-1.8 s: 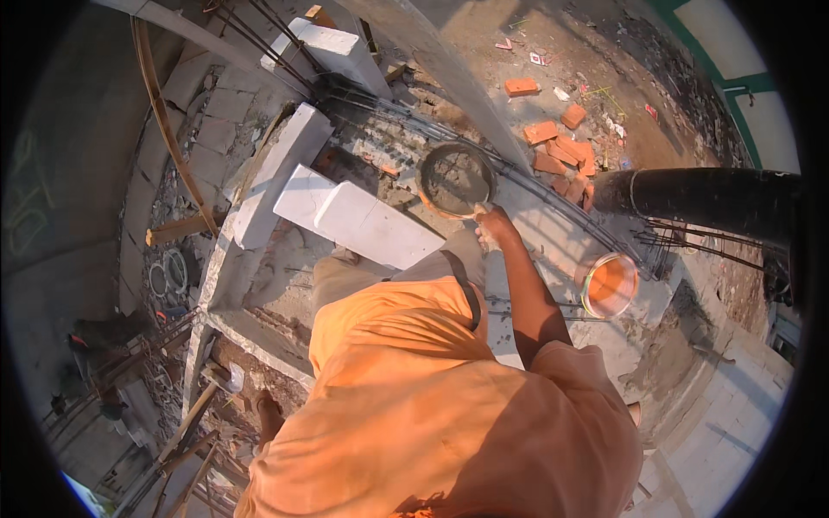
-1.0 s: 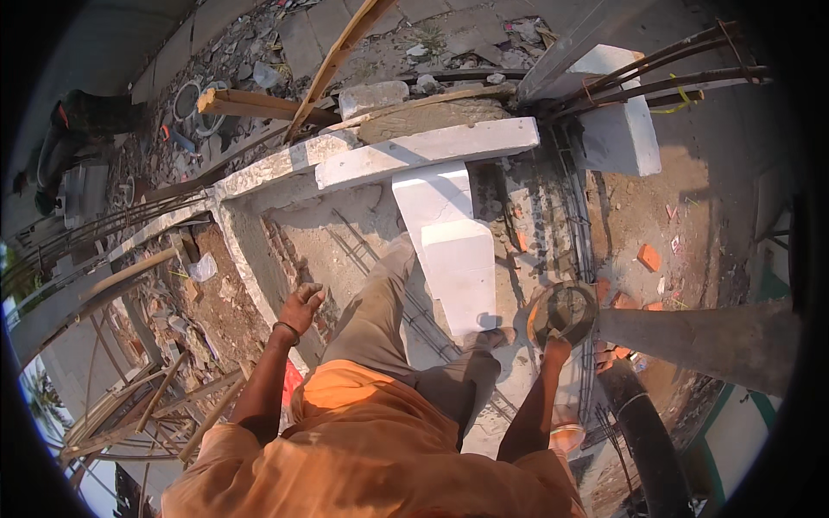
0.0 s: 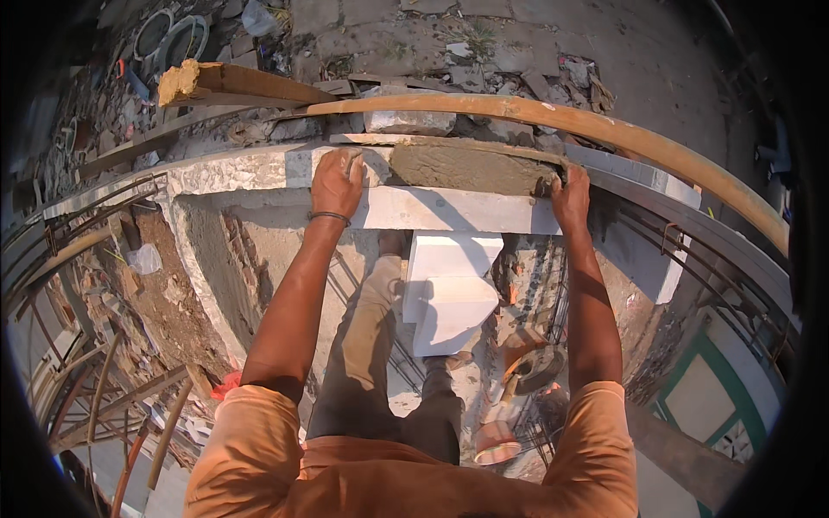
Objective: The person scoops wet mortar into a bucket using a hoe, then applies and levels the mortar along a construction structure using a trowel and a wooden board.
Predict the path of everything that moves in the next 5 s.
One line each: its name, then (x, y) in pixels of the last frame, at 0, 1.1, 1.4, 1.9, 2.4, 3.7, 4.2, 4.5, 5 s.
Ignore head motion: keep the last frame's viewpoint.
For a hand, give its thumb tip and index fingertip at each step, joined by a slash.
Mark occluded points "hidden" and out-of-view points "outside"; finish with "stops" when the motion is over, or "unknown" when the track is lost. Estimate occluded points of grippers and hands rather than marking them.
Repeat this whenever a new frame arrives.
metal trowel with wooden handle: (520, 382) (520, 382) (520, 382) (520, 382) (520, 382) (520, 382) (538, 398) (522, 382) (535, 401)
thin wooden board: (447, 142) (453, 145) (459, 146) (470, 145) (476, 136) stops
left hand: (359, 163)/(354, 157) (339, 156)/(342, 145) (350, 154)/(344, 149) (347, 146)/(346, 137) (347, 358)/(339, 350) (409, 334)/(404, 325) (530, 326)/(523, 314) (529, 331)/(524, 323) (517, 339)/(511, 337)
right hand: (557, 181)/(565, 165) (567, 172)/(562, 160) (568, 173)/(560, 159) (568, 188)/(572, 168) (505, 404)/(505, 400) (503, 369)/(507, 371) (520, 401)/(527, 394) (505, 390)/(511, 382) (516, 403)/(518, 400)

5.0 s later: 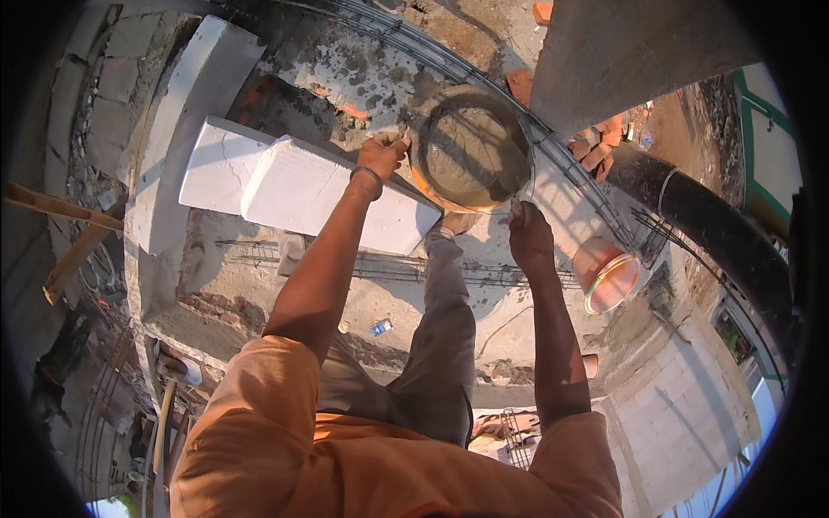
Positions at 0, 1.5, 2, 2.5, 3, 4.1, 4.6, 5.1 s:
metal trowel with wooden handle: (527, 192) (506, 203) (295, 103) (161, 21) (227, 47) (378, 82) (504, 201) (496, 175)
left hand: (410, 142)/(409, 148) (317, 282)/(291, 273) (271, 266)/(255, 265) (258, 258)/(249, 259) (278, 252)/(266, 256) (262, 248)/(253, 255) (286, 249)/(265, 252) (336, 209)/(328, 198)
right hand: (512, 216)/(519, 209) (513, 220)/(506, 213) (311, 111)/(318, 114) outside/(178, 12) (257, 78)/(256, 41) (391, 137)/(401, 102) (500, 213)/(503, 207) (480, 201)/(492, 191)

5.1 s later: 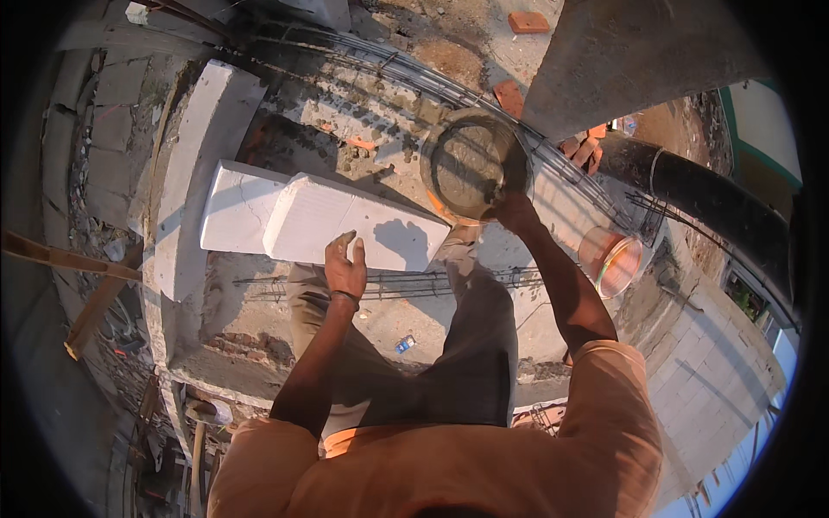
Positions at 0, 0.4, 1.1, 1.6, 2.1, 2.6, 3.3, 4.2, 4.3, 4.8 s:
metal trowel with wooden handle: (500, 188) (491, 191) (498, 206) (394, 142) (190, 54) (201, 55) (245, 95) (180, 67) (183, 60) (219, 75)
left hand: (360, 239)/(350, 229) (429, 158)/(424, 166) (391, 176)/(386, 173) (305, 299)/(288, 290) (291, 290)/(277, 283) (293, 291)/(278, 283) (292, 291)/(278, 285) (282, 290)/(269, 284) (283, 291)/(271, 286) (306, 292)/(292, 284)
right hand: (489, 213)/(498, 202) (485, 209)/(489, 202) (502, 221)/(497, 220) (419, 170)/(414, 170) (181, 38)/(204, 49) (220, 62)/(226, 54) (260, 123)/(260, 98) (198, 59)/(202, 57) (204, 64)/(207, 61) (263, 109)/(255, 88)

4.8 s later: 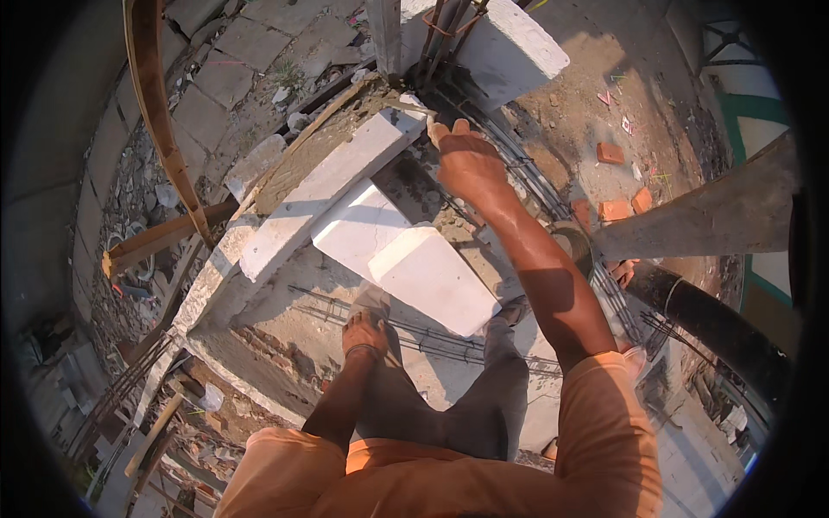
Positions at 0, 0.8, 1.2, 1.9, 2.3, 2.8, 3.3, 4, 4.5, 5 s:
metal trowel with wooden handle: (425, 113) (561, 298) (541, 293) (552, 292) (545, 243) (416, 69) (575, 238) (583, 270) (554, 278) (550, 287)
left hand: (381, 321)/(365, 310) (513, 226)/(503, 225) (545, 263)/(536, 261) (519, 229)/(507, 225) (369, 288)/(365, 276) (304, 367)/(305, 364) (338, 301)/(344, 306) (513, 251)/(505, 253) (526, 265)/(520, 268) (527, 255)/(519, 254)
right hand: (455, 163)/(450, 141) (560, 317)/(562, 308) (535, 307)/(540, 302) (558, 315)/(552, 308) (562, 264)/(554, 256) (458, 89)/(446, 74) (569, 270)/(572, 252) (575, 290)/(579, 285) (554, 295)/(554, 289) (552, 309)/(548, 298)

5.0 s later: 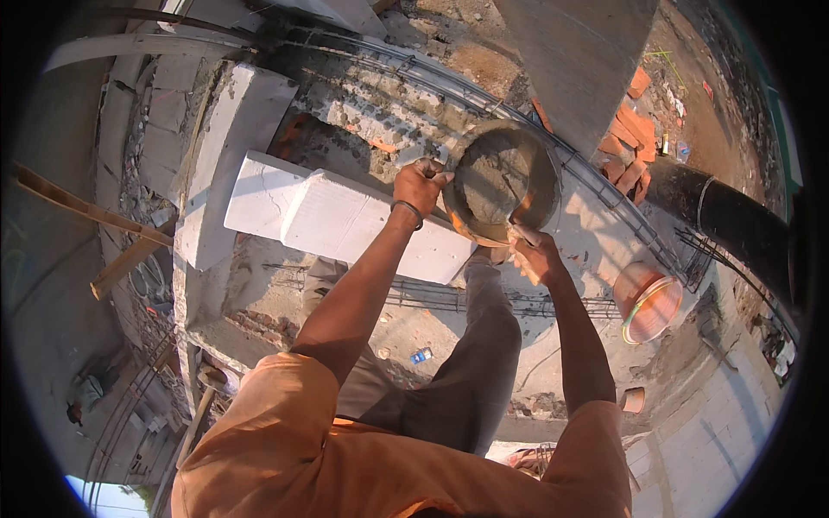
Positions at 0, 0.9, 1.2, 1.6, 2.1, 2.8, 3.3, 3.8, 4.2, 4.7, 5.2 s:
metal trowel with wooden handle: (512, 215) (228, 73) (215, 69) (430, 145) (540, 190) (556, 212) (526, 228) (534, 225) (317, 135) (197, 139) (192, 128)
orange mortar bucket: (500, 184) (500, 184) (500, 184) (500, 184) (500, 184) (523, 195) (521, 197) (490, 182) stops
left hand: (456, 177)/(447, 178) (274, 341)/(273, 341) (289, 346)/(289, 346) (278, 270)/(275, 260) (444, 194)/(439, 191) (490, 216)/(483, 211) (482, 217)/(476, 213) (424, 189)/(415, 193) (281, 309)/(278, 304) (305, 344)/(306, 343) (310, 285)/(307, 282)
right hand: (517, 244)/(515, 230) (242, 71)/(245, 60) (238, 56)/(221, 58) (431, 186)/(437, 163) (531, 214)/(542, 202) (558, 231)/(564, 219) (526, 246)/(524, 240) (542, 242)/(537, 236) (333, 139)/(336, 138) (206, 126)/(197, 122) (204, 126)/(197, 118)

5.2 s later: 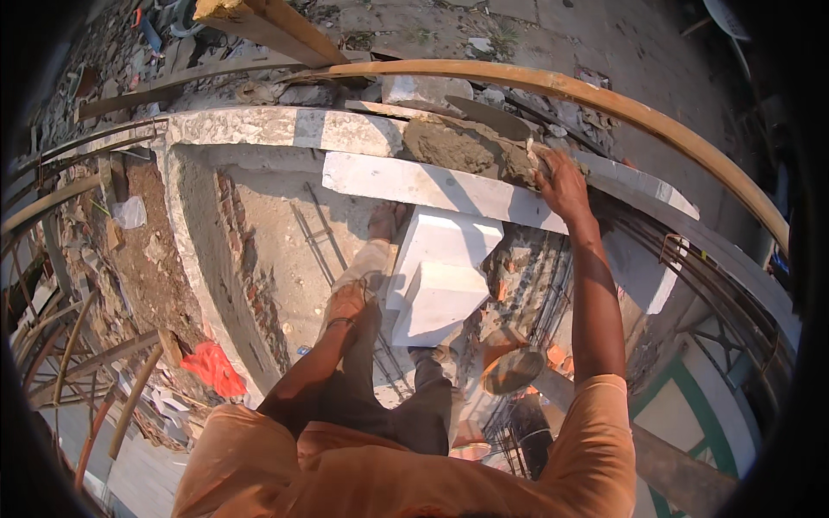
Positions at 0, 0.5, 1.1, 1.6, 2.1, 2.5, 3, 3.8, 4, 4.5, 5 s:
metal trowel with wooden handle: (526, 139) (501, 161) (506, 168) (539, 167) (477, 160) (496, 157) (501, 155) (501, 392) (507, 361) (510, 394) (471, 354)
orange mortar bucket: (512, 368) (512, 368) (512, 368) (512, 368) (512, 368) (512, 368) (512, 368) (512, 368) (510, 363) (502, 366) (493, 378)
left hand: (370, 301)/(357, 283) (380, 295)/(364, 273) (373, 295)/(360, 271) (374, 297)/(361, 273) (377, 292)/(360, 269) (379, 291)/(361, 271) (375, 291)/(362, 271) (473, 375)/(461, 361) (485, 374)/(477, 370) (475, 358)/(469, 355) (459, 374)/(458, 359)
right hand: (537, 176)/(542, 156) (526, 193)/(524, 171) (528, 199)/(529, 177) (545, 198)/(550, 176) (505, 189)/(504, 167) (515, 186)/(511, 163) (517, 188)/(520, 169) (492, 402)/(499, 395) (493, 379)/(498, 374) (505, 401)/(514, 390) (473, 372)/(475, 356)

